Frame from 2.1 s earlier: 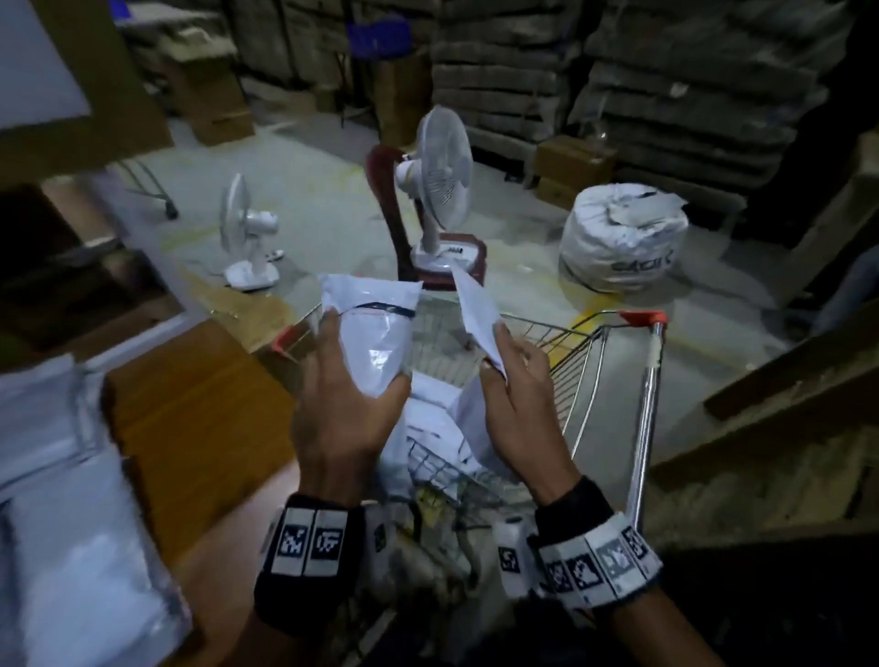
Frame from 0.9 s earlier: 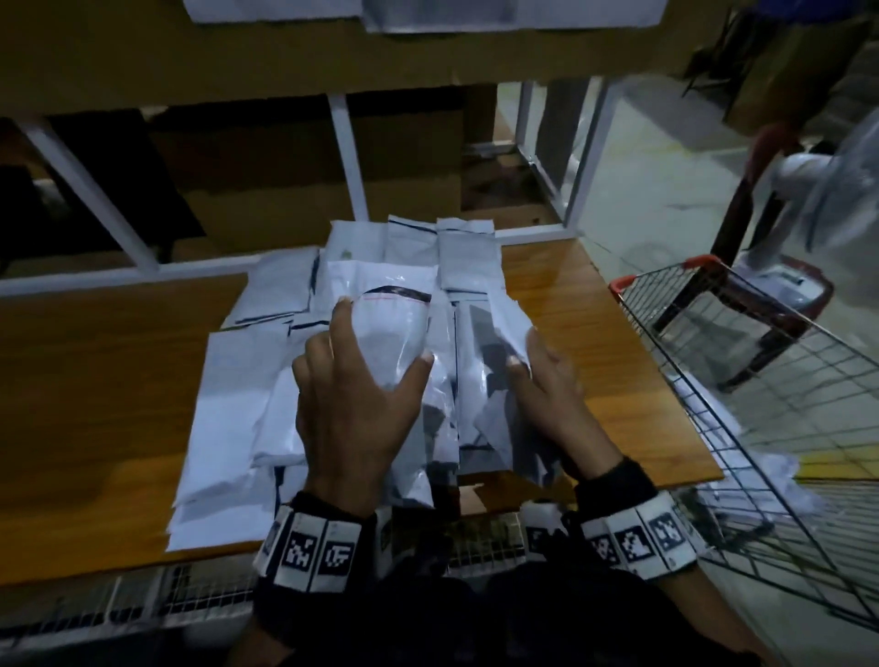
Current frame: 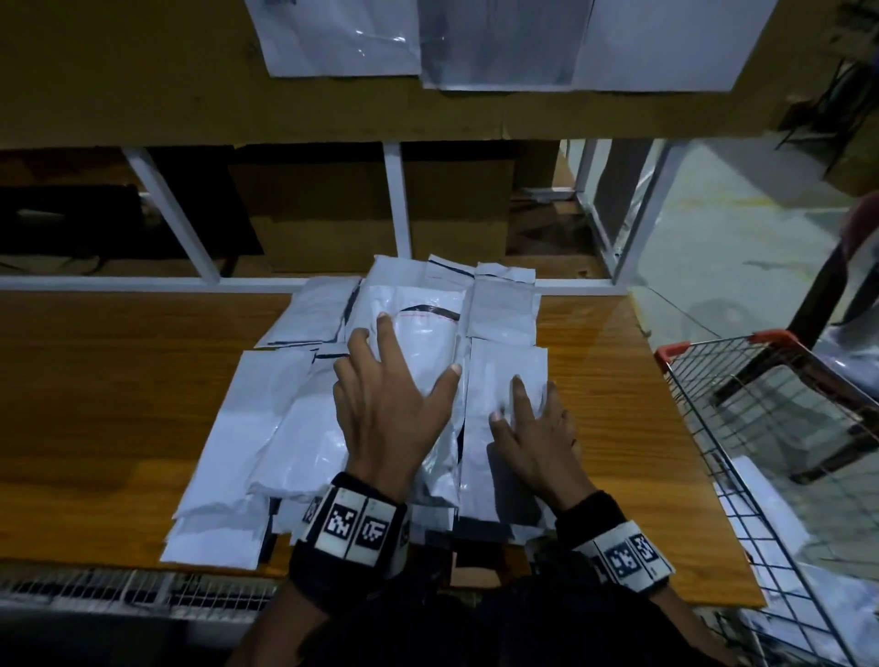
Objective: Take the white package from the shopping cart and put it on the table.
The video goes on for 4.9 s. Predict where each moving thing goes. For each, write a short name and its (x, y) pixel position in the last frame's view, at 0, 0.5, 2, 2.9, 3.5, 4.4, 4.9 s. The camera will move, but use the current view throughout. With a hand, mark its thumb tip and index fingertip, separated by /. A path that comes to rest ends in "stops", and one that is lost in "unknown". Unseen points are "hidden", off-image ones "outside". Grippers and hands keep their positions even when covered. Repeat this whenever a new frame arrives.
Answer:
glossy white package with black stripe: (419, 378) (429, 407) (493, 470) hidden hidden hidden hidden
flat white package: (505, 419) (505, 417) (516, 443) stops
thin white package: hidden hidden hidden hidden (749, 562) (845, 565) outside
left hand: (453, 366)/(380, 318) (469, 380)/(403, 357) outside/(875, 653) outside (762, 498)/(750, 489) (706, 500)/(721, 506) (696, 513)/(720, 511)
right hand: (493, 412)/(516, 376) (498, 407)/(531, 372) outside outside (769, 570)/(779, 589) (869, 574)/outside outside

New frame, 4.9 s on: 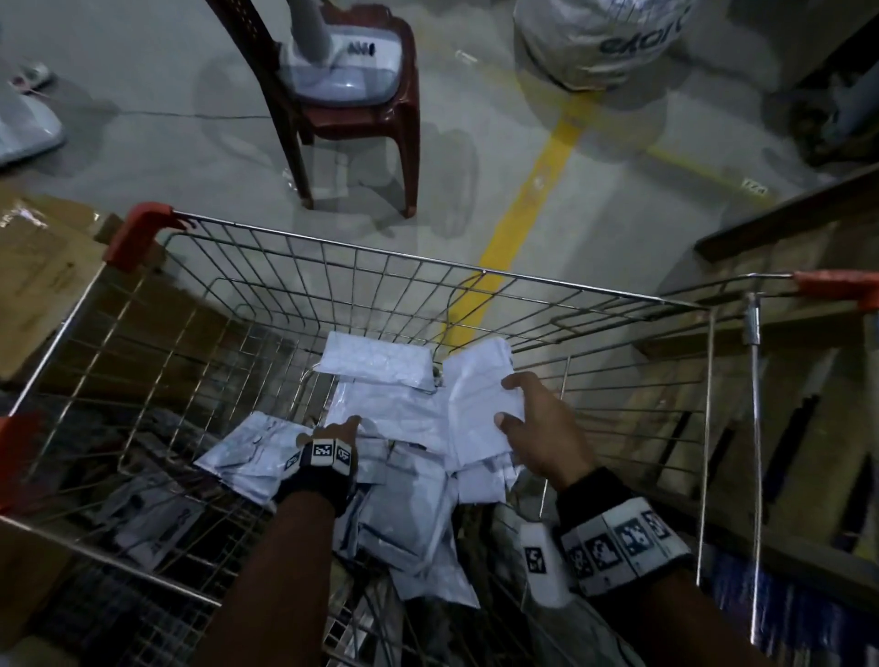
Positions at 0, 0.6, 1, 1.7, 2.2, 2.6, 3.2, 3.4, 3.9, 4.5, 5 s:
creased white package: (391, 413) (394, 406) (399, 384) (388, 381) (391, 380) (393, 373) (389, 411) (426, 627) hidden hidden hidden
thin white package: (481, 406) (464, 429) (463, 427) (465, 425) (467, 413) (475, 402) (851, 483) hidden hidden hidden hidden
left hand: (344, 467)/(361, 424) (387, 391)/(362, 392) (379, 365)/(371, 363) (404, 402)/(367, 362) (398, 373)/(372, 345) (402, 378)/(367, 336) (406, 579)/(251, 403) unknown
right hand: (498, 417)/(504, 388) (470, 464)/(489, 437) (467, 468)/(487, 437) (463, 435)/(490, 413) (427, 471)/(466, 400) (449, 423)/(476, 380) outside/(854, 411) unknown

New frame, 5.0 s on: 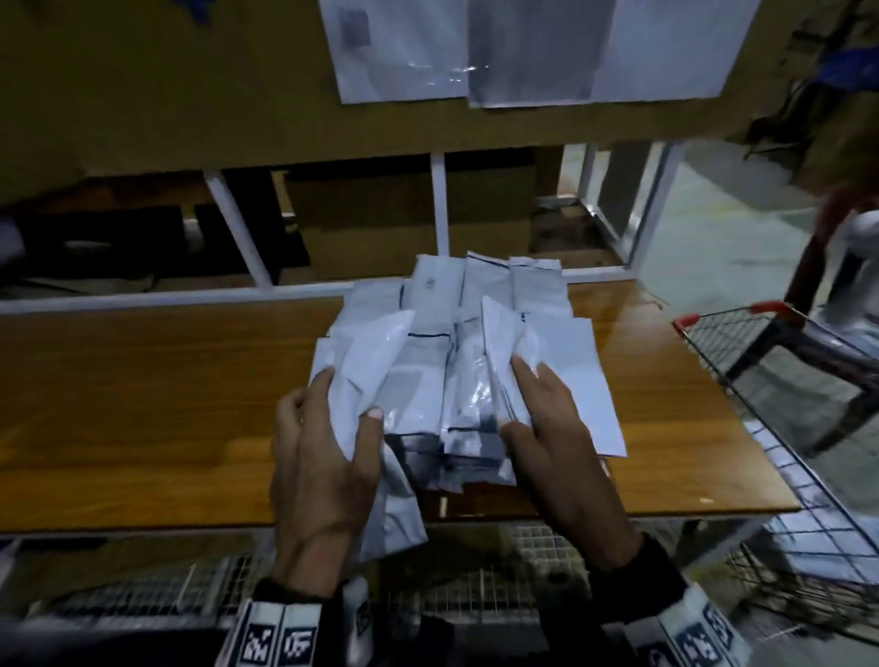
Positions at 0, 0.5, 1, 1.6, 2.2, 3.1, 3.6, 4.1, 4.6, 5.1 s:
creased white package: (363, 399) (402, 346) (412, 376) (338, 378) (333, 407) (326, 459) (326, 459) hidden hidden hidden
thin white package: (505, 364) (485, 305) (476, 312) (400, 296) (337, 372) (335, 384) (335, 384) hidden hidden hidden
left hand: (374, 413)/(336, 365) (417, 340)/(392, 302) (424, 355)/(414, 345) (309, 339)/(321, 335) (256, 355)/(276, 367) (298, 394)/(322, 392) (540, 530)/(549, 519) (844, 533)/(855, 533) outside outside
right hand: (509, 416)/(512, 353) (484, 338)/(487, 290) (477, 334)/(479, 294) (376, 310)/(400, 280) (296, 398)/(333, 396) (383, 424)/(399, 390) (691, 610)/(697, 556) outside outside outside

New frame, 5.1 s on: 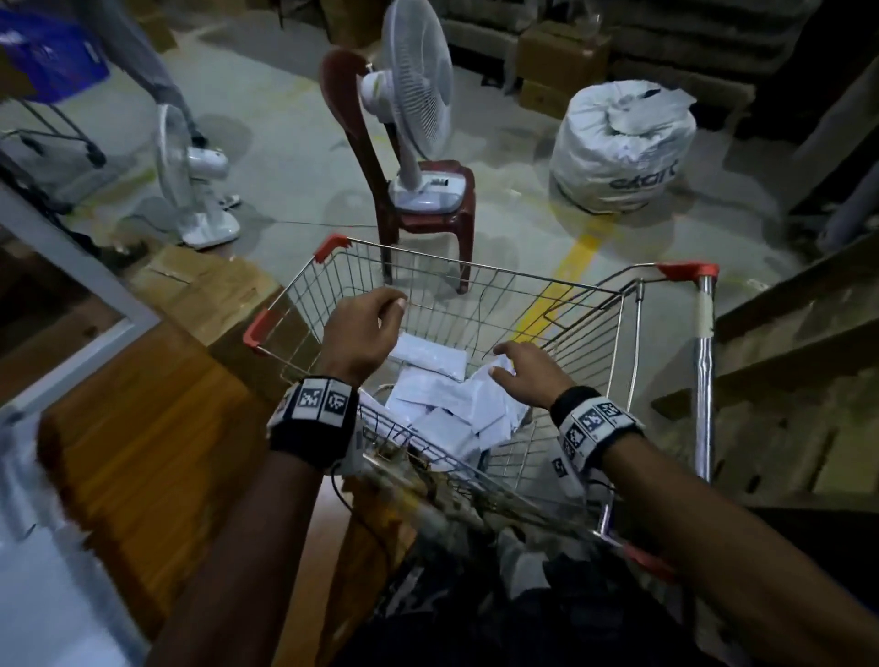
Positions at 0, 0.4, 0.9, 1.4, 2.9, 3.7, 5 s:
long white package with flap: (431, 392) (431, 392) (431, 392) (431, 392) (414, 377) (414, 366) (425, 296)
padded white package: (442, 433) (442, 433) (442, 433) (445, 432) (486, 422) (498, 371) (497, 334)
left hand: (400, 300)/(403, 300) (433, 297)/(433, 299) (416, 362)/(409, 367) (428, 414)/(411, 410) (399, 387)/(388, 387) (442, 383)/(396, 356) (450, 314)/(397, 269)
right hand: (492, 368)/(497, 350) (472, 399)/(478, 392) (445, 449)/(461, 439) (472, 443)/(476, 446) (490, 416)/(496, 414) (514, 379)/(521, 359) (489, 335)/(501, 323)

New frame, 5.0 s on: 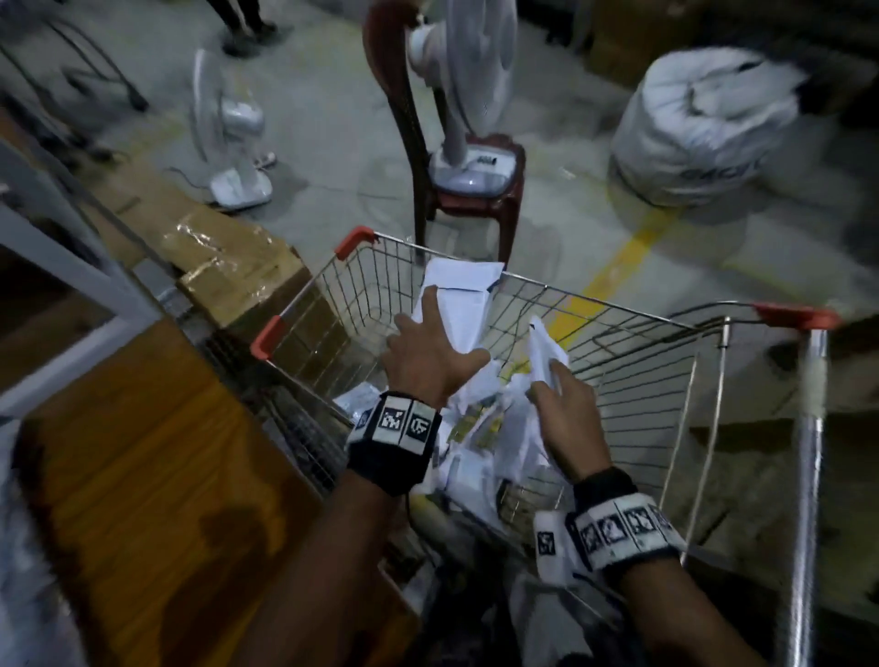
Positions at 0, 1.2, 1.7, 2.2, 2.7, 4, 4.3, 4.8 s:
long white package with flap: (457, 316) outside outside outside outside outside outside outside
padded white package: (540, 378) outside outside outside outside outside outside outside
left hand: (486, 351)/(428, 288) outside unknown

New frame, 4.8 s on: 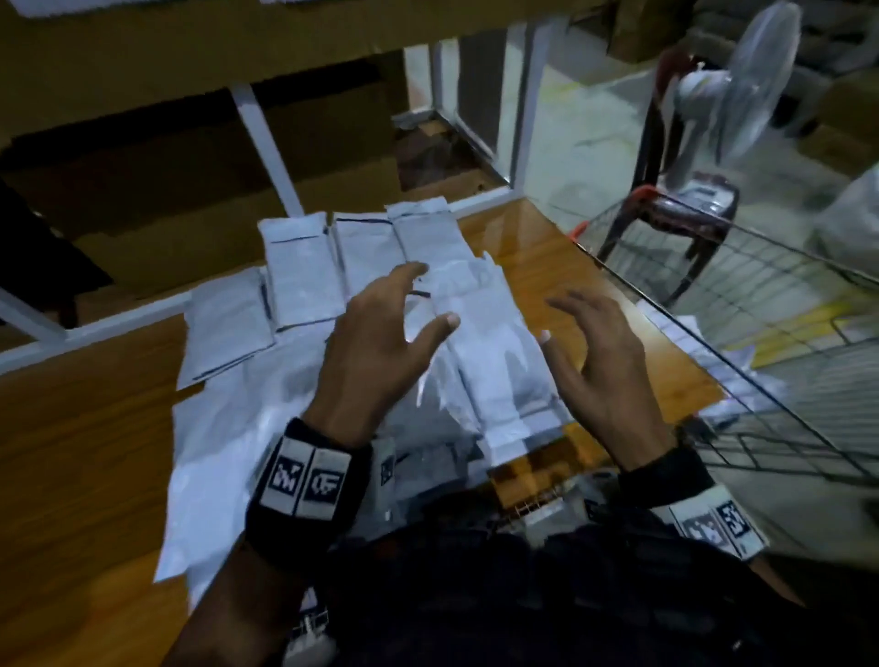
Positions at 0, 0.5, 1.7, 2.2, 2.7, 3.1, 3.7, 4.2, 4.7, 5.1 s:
wrinkled white package: hidden hidden (682, 402) (682, 402) (682, 402) (686, 404) (745, 346) (725, 363) (727, 353) (726, 362)
white package with thin black line: hidden hidden hidden hidden (658, 345) (658, 345) (651, 350) (665, 320) (691, 304) (694, 316)
left hand: (459, 315)/(431, 266) (777, 434)/(758, 385) (783, 270)/(777, 266) (724, 286)/(710, 282) (665, 324)/(650, 317) (629, 352)/(622, 351) (614, 359)/(614, 355) (643, 337)/(633, 330) (665, 338)/(653, 311) (666, 368)/(654, 324)
right hand: (547, 334)/(548, 302) outside outside (721, 357)/(725, 369) (691, 392)/(689, 402) (688, 402)/(691, 410) (758, 348)/(755, 357) (733, 368)/(754, 369) (704, 367)/(731, 343) (687, 376)/(725, 372)

